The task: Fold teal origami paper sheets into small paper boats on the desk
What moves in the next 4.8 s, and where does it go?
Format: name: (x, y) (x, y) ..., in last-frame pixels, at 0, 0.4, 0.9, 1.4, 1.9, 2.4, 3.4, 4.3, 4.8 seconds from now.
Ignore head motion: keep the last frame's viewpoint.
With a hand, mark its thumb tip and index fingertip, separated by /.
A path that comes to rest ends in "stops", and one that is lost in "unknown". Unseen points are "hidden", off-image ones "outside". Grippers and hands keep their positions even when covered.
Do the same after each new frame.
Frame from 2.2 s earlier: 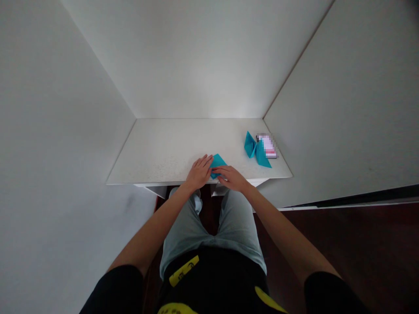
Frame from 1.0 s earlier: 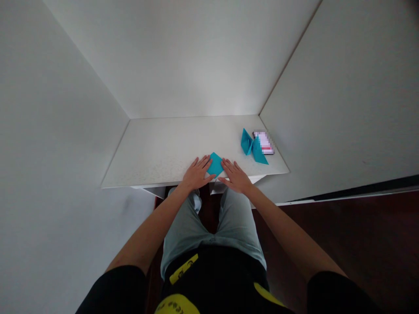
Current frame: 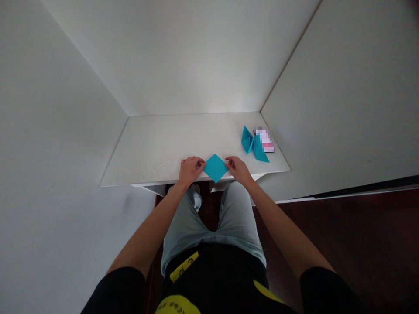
left hand: (204, 163)/(204, 163) (210, 170)/(218, 163) (214, 180)/(213, 161) (213, 180)/(212, 160) (209, 178)/(207, 163) (208, 159)/(207, 160) (208, 174)/(212, 170) (206, 182)/(213, 167) (203, 183)/(207, 168)
right hand: (227, 163)/(224, 159) (216, 170)/(211, 159) (219, 174)/(220, 159) (222, 176)/(223, 161) (225, 178)/(223, 165) (227, 158)/(227, 158) (227, 161)/(222, 161) (208, 179)/(208, 163) (217, 177)/(220, 158)

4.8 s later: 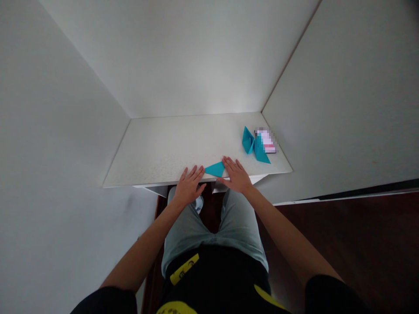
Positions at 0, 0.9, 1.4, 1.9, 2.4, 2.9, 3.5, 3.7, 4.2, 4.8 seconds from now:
teal origami paper boat: (216, 169) (201, 154) (198, 155) (199, 157) (209, 160) (208, 161) (210, 162) (210, 164) (213, 163) (215, 167)
left hand: (203, 185)/(208, 169) (201, 159)/(197, 160) (198, 163)/(192, 148) (198, 157)/(195, 152) (207, 160)/(206, 155) (212, 169)/(210, 156) (208, 165)/(208, 156) (207, 163)/(208, 156) (205, 162)/(207, 159) (216, 158)/(214, 157)
right hand: (217, 178)/(220, 159) (223, 184)/(217, 166) unknown

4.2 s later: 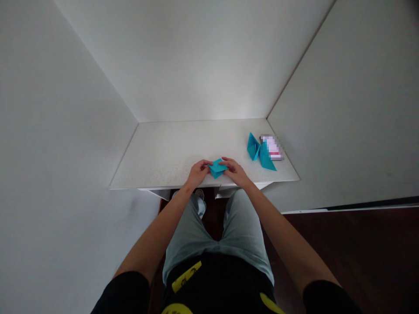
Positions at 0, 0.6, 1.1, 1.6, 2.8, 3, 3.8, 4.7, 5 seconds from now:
teal origami paper boat: (218, 168) (219, 172) (221, 167) (222, 165) (225, 162) (224, 161) (225, 171) (243, 183) (244, 184)
left hand: (210, 167)/(212, 164) (221, 164)/(219, 162) (220, 159)/(217, 160) (215, 156)/(212, 157) (221, 171)/(219, 170) (220, 171)/(218, 161) (215, 179)/(211, 183) (225, 176)/(221, 181) (227, 168)/(224, 174)
right hand: (222, 171)/(218, 164) (220, 170)/(222, 155) (223, 164)/(224, 167) (229, 155)/(229, 157) (229, 167)/(231, 162) (224, 170)/(224, 168) (233, 172)/(234, 178) (264, 186)/(259, 185) (262, 196)/(257, 188)

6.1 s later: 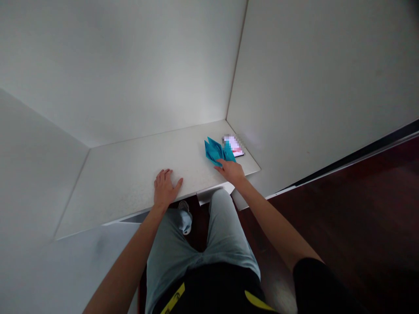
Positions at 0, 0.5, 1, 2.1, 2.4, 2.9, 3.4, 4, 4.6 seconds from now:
teal origami paper boat: (215, 147) (215, 147) (215, 147) (177, 152) (173, 148) (170, 151) (171, 151) (168, 148) (168, 146)
left hand: (180, 179)/(172, 171) (180, 179)/(173, 170) (181, 178)/(174, 170) (174, 157)/(168, 149) (168, 145)/(167, 141) (164, 144)/(166, 140) (165, 144)/(168, 145) (158, 139)/(162, 142) (166, 143)/(167, 142)
right hand: (216, 167)/(217, 162) (236, 185)/(238, 188) (225, 152)/(229, 149) (183, 157)/(186, 158) (179, 154)/(181, 153) (171, 152)/(172, 146) (176, 149)/(177, 149) (173, 146)/(178, 138) (172, 140)/(171, 147)

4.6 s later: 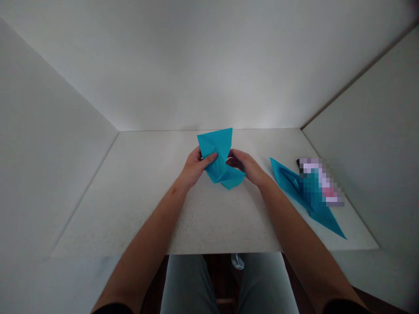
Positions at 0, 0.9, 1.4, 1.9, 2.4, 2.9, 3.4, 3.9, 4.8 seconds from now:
teal origami paper boat: (219, 159) (209, 156) (216, 143) (223, 152) (216, 146) (193, 167) (129, 189) (113, 199) (93, 217)
teal origami paper boat: (319, 204) (319, 204) (319, 204) (319, 204) (319, 204) (319, 204) (319, 204) (319, 204) (308, 192)
left hand: (219, 154)/(215, 148) (191, 137)/(198, 135) (212, 151)/(204, 141) (211, 148)/(218, 151) (196, 141)/(199, 148) (154, 160)/(157, 168) (114, 212)/(101, 210) (147, 217)/(145, 201) (193, 218)/(179, 195)
right hand: (230, 152)/(221, 159) (217, 176)/(216, 173) (222, 165)/(220, 159) (253, 153)/(226, 156) (238, 145)/(236, 134) (226, 158)/(222, 141) (226, 154)/(225, 150) (236, 178)/(233, 172) (304, 188)/(301, 188)

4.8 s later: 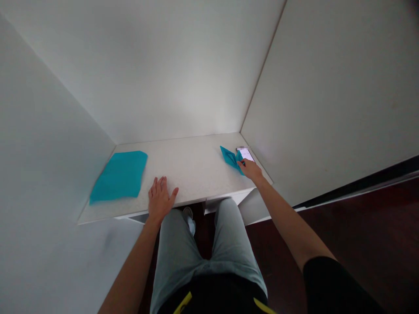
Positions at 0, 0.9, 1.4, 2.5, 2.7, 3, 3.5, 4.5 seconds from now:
teal origami paper boat: (242, 164) (214, 180) (212, 187) (211, 189) (208, 187) (209, 188) (211, 186) (211, 184)
left hand: (174, 188)/(165, 177) (218, 186)/(210, 177) (206, 183)/(206, 181) (209, 184)/(208, 180) (211, 187)/(209, 180) (213, 195)/(212, 183) (218, 200)/(201, 171) (206, 186)/(205, 174)
right hand: (238, 162)/(240, 164) (220, 193)/(217, 189) (213, 200)/(213, 191) (210, 187)/(211, 192) (212, 186)/(214, 191) (216, 186)/(214, 190) (219, 180)/(220, 185) (214, 178)/(216, 182)

